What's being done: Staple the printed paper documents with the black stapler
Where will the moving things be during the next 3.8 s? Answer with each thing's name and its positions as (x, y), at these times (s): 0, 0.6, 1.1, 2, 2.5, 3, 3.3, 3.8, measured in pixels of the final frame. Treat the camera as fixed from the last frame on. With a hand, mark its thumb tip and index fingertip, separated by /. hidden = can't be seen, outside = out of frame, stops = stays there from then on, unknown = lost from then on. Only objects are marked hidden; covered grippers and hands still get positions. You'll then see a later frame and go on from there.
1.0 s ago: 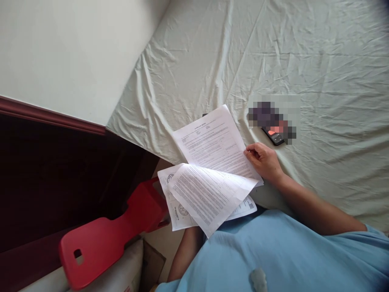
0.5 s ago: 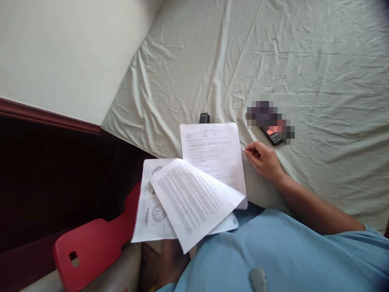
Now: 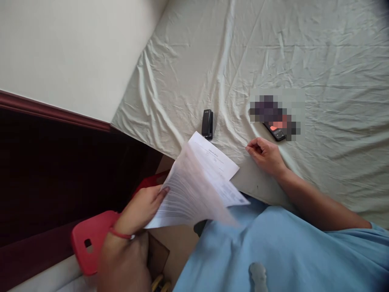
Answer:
stack of printed paper documents: hidden (214, 151) (227, 161) (234, 172) (239, 181) (241, 178) (241, 178) (238, 171)
right hand: (247, 148)/(248, 149) (259, 136)/(242, 141) (247, 150)/(240, 150) (254, 141)/(250, 130) (203, 145)/(199, 143) (203, 141)/(209, 145) (209, 137)/(214, 143) (213, 130)/(216, 134)

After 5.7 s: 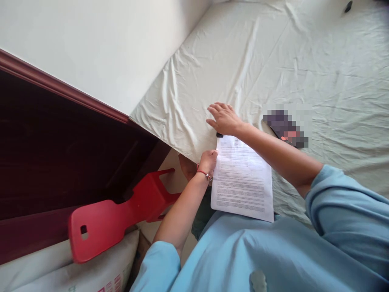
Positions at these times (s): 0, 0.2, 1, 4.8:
stack of printed paper documents: hidden hidden (231, 177) (238, 165)
right hand: (209, 120)/(208, 112) (206, 130)/(204, 126) (250, 141)/(251, 129) (253, 151)/(250, 151)

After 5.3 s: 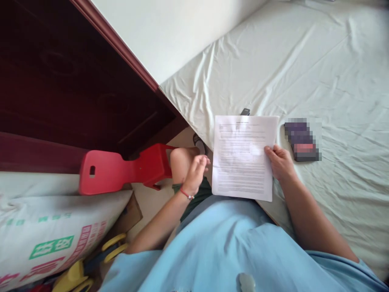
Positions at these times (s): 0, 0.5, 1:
stack of printed paper documents: (244, 157) (246, 170) (249, 167)
left hand: (206, 155)/(207, 158) (223, 179)/(223, 180) (224, 174)/(226, 179)
right hand: (264, 147)/(259, 147) (262, 154)/(260, 159) (265, 152)/(263, 155)

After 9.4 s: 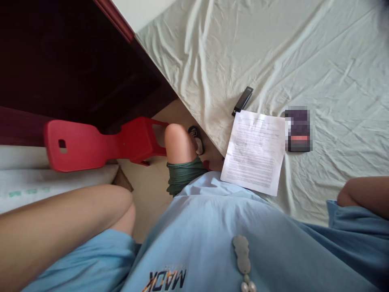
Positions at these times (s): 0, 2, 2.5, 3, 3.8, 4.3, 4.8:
stack of printed paper documents: (255, 152) (255, 152) (255, 152) (268, 162) (269, 151) (266, 152) (269, 146)

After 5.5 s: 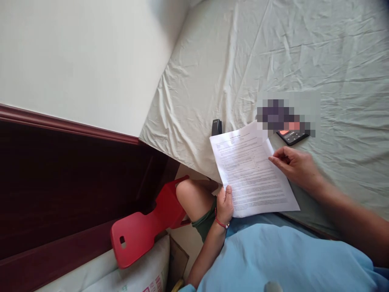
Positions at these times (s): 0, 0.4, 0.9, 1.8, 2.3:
stack of printed paper documents: (252, 170) (254, 171) (252, 170) (245, 184) (246, 169)
right hand: (270, 158)/(274, 160) (271, 159)/(273, 163) (272, 159)/(271, 161) (289, 213)/(283, 215) (271, 159)/(271, 155)

